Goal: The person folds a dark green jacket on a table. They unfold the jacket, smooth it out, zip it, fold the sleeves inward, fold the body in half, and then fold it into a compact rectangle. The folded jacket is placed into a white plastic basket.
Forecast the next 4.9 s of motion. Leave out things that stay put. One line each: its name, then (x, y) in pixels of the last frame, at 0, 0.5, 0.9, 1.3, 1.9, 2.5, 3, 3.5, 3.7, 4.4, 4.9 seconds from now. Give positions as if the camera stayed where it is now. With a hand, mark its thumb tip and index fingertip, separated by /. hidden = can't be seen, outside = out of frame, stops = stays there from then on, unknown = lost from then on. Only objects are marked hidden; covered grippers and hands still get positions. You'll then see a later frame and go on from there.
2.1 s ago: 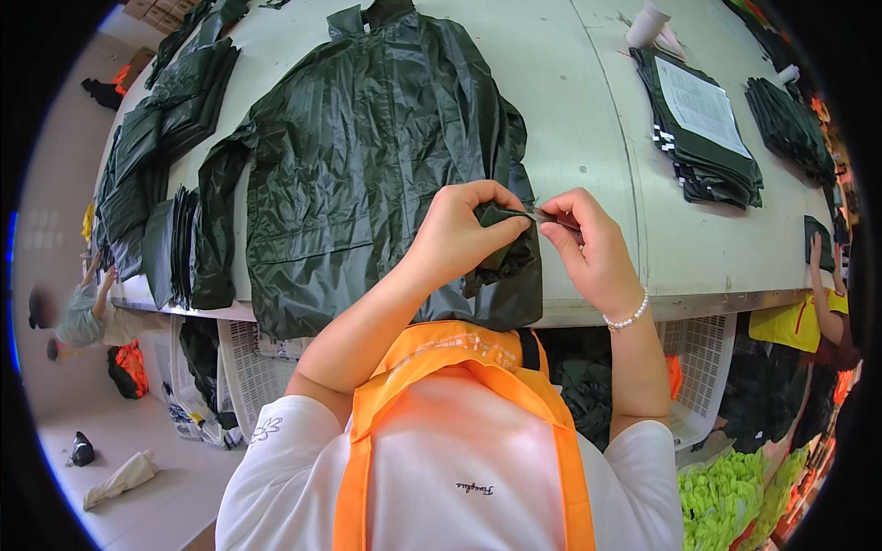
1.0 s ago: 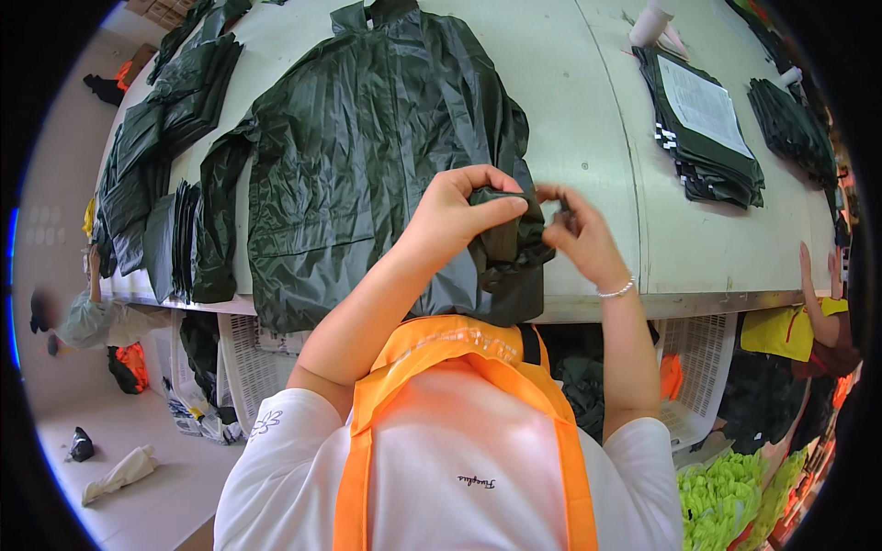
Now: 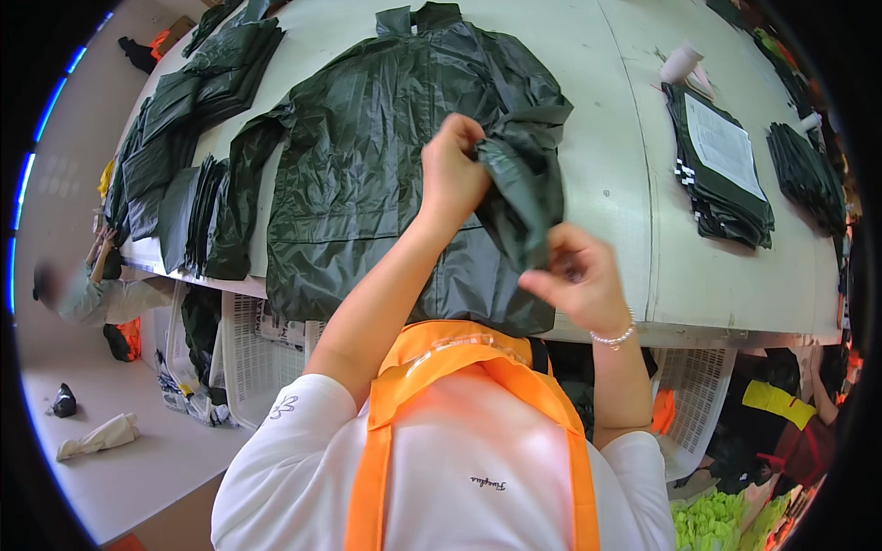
dark green rain jacket: (407, 168) (413, 159) (411, 160) (415, 159) (418, 158) (399, 169) (382, 197) (364, 266) (341, 374) (392, 343) (378, 200)
small pink thread snips: hidden hidden (602, 266) (578, 252) (576, 244) (687, 243) (696, 270) stops
left hand: (489, 155)/(477, 140) (482, 220)/(474, 217) (523, 241)/(526, 221) (524, 231)/(514, 229) (523, 235)/(514, 233) (471, 262)/(466, 226) (412, 196)/(401, 187) (215, 469)/(239, 457) (147, 512)/(167, 519) (235, 378)/(229, 367) (295, 280)/(248, 265)
right hand: (525, 272)/(553, 261) (611, 234)/(631, 234) (575, 251)/(584, 251) (566, 264)/(574, 246) (562, 254)/(569, 242) (681, 246)/(687, 241) (471, 209)/(462, 170) (487, 242)/(483, 231) (507, 257)/(513, 242) (812, 231)/(825, 210) (409, 130)/(405, 101)

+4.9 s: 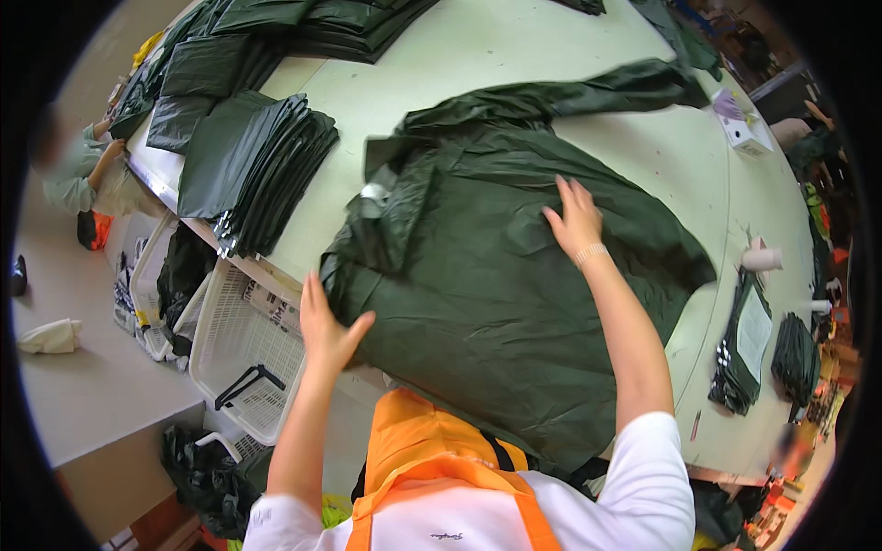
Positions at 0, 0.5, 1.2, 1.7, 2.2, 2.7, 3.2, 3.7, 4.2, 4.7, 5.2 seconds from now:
dark green rain jacket: (503, 282) (504, 258) (470, 287) (497, 259) (505, 279) (513, 277) (503, 267) (504, 284) (528, 235) (527, 238) (508, 253)
left hand: (365, 318)/(310, 275) (270, 157)/(255, 149) (379, 49)/(371, 50) (339, 259)/(325, 219) (391, 198)/(376, 160) (342, 210)/(332, 180) (324, 333)/(301, 328) (267, 309)/(271, 312) (283, 137)/(311, 139) (332, 217)/(326, 217) (329, 242)/(317, 234)
right hand: (550, 212)/(563, 179) (658, 275)/(679, 272) (694, 280)/(699, 280) (578, 368)/(608, 348) (644, 324)/(667, 318) (649, 427)/(639, 437) (561, 436)/(590, 409) (579, 460)/(582, 436) (698, 358)/(695, 356) (672, 375)/(664, 383) (514, 367)/(528, 341)

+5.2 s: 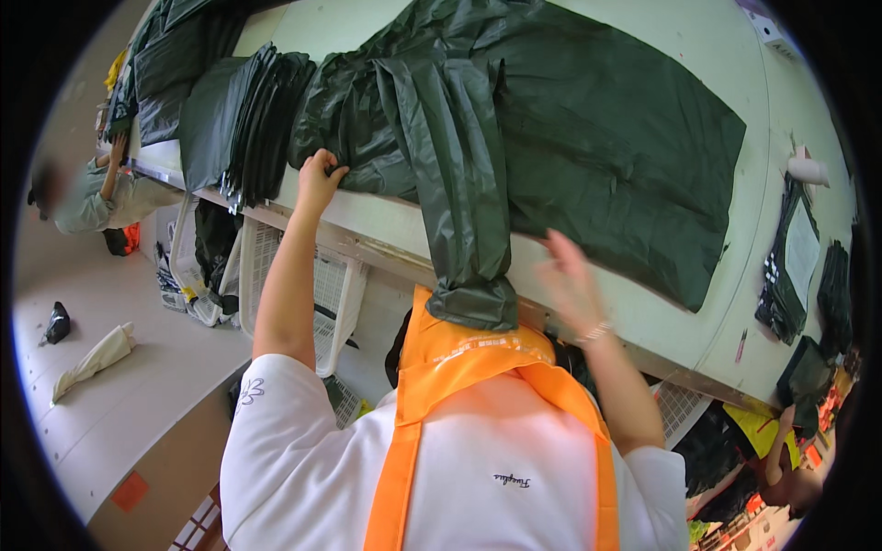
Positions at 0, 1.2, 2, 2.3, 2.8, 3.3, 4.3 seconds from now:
dark green rain jacket: (531, 145) (580, 134) (538, 125) (552, 123) (562, 120) (531, 161) (517, 191)
left hand: (344, 167)/(330, 163) (508, 140)/(510, 98) (430, 164)/(421, 115) (458, 41)/(427, 1) outside (384, 201)/(374, 154) (472, 245)/(470, 227)
right hand: (545, 264)/(560, 235) (719, 250)/(715, 257) (653, 231)/(671, 202) (689, 139)/(693, 108) (725, 135)/(719, 100) (625, 275)/(636, 244) outside

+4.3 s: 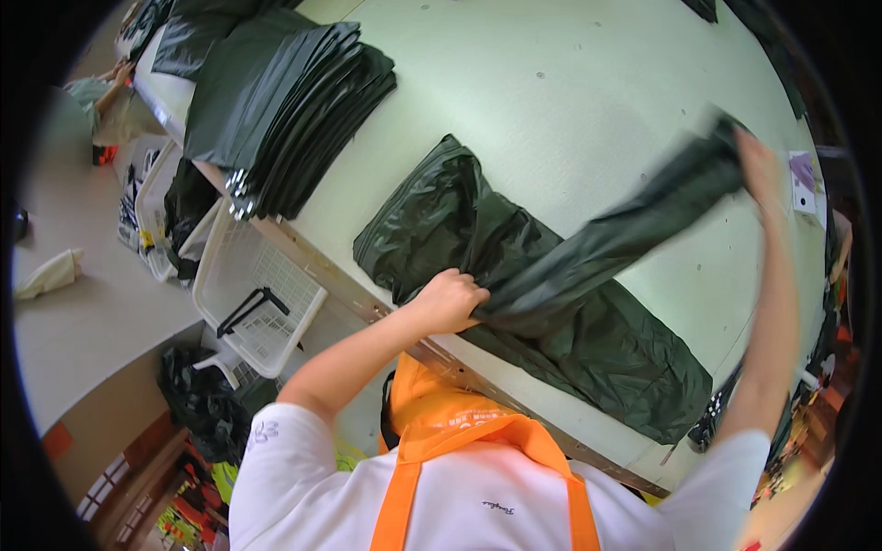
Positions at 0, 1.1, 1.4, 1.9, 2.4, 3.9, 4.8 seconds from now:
dark green rain jacket: (537, 289) (551, 273) (551, 282) (575, 290) (552, 313) (519, 260) (586, 283)
small pink thread snips: (670, 453) (670, 453) (670, 453) (670, 453) (653, 451) hidden (581, 473)
left hand: (473, 319)/(477, 302) (463, 165)/(475, 155) (526, 225)/(517, 162) (495, 185)/(495, 130) (498, 225)/(482, 164) (446, 203)/(453, 201) (453, 249)/(463, 228)
right hand: (738, 141)/(736, 131) (702, 377)/(685, 379) (681, 381)/(674, 395) (635, 369)/(660, 352) (650, 453)/(655, 447) (443, 228)/(448, 224) (579, 470)/(593, 472)

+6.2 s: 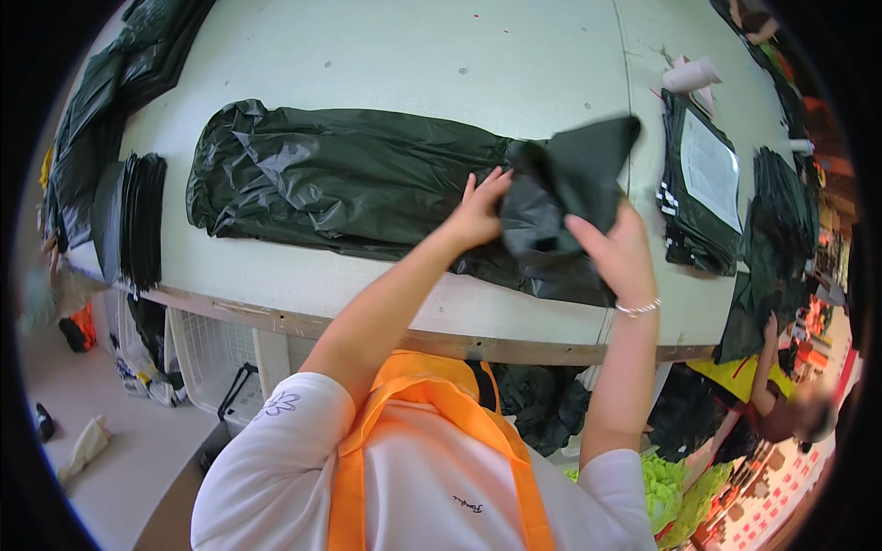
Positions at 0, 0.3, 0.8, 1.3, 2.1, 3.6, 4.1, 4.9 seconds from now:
dark green rain jacket: (413, 186) (351, 161) (338, 169) (279, 212) (145, 239) stops
folded dark green rain pants: (108, 220) (108, 220) (108, 220) (108, 220) (124, 226) (156, 97) (386, 197) (380, 190)
left hand: (509, 218)/(514, 193) (400, 129)/(411, 159) (399, 140)/(403, 166) (366, 213)/(325, 152) (86, 239)/(88, 254) (91, 205)/(111, 193) (228, 172)/(289, 170) (211, 201)/(177, 195)
right hand: (572, 219)/(587, 182) (381, 190)/(418, 142) (464, 178)/(475, 148) (420, 189)/(428, 150) (134, 221)/(122, 205) (144, 92)/(143, 99) (453, 183)/(458, 172) (421, 191)/(450, 143)

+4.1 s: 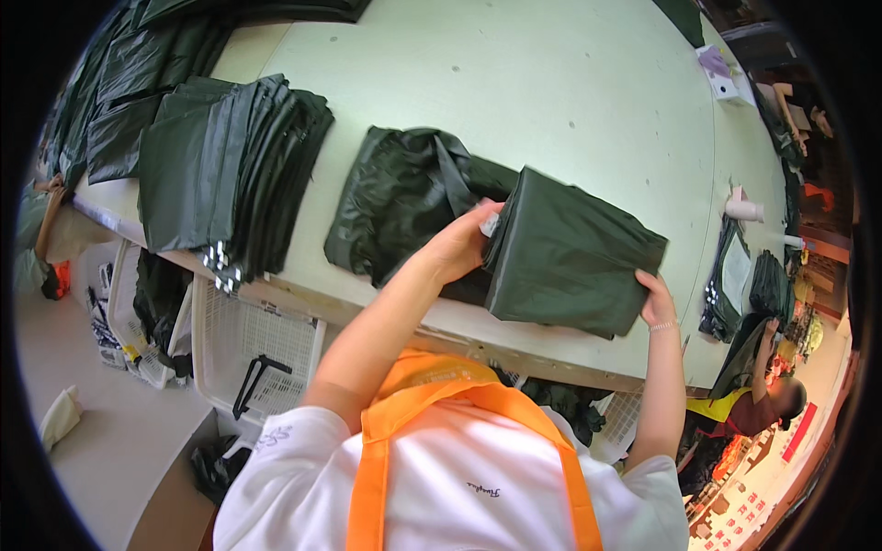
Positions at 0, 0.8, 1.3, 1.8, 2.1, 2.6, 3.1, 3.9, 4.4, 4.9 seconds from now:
dark green rain jacket: (420, 200) (420, 200) (428, 201) (538, 214) (548, 221) (500, 267) (526, 262) (543, 242) (476, 180) (483, 189)
folded dark green rain pants: (572, 255) (559, 244) (568, 237) hidden hidden hidden hidden hidden hidden hidden
left hand: (488, 196)/(516, 209) (404, 205)/(355, 181) (414, 241)/(399, 219) (570, 310)/(574, 305) (564, 321)/(566, 316) (570, 308)/(585, 262) (534, 342)/(479, 325) (530, 344)/(488, 311) (503, 318)/(501, 301) (276, 175)/(250, 154)
right hand: (639, 268)/(630, 254) (618, 267)/(646, 240) (557, 283)/(562, 246) (622, 242)/(613, 228) (636, 253)/(640, 236) (606, 321)/(612, 306) (577, 295)/(617, 274) (572, 325)/(602, 293) (467, 262)/(489, 218) (469, 264)/(481, 219)

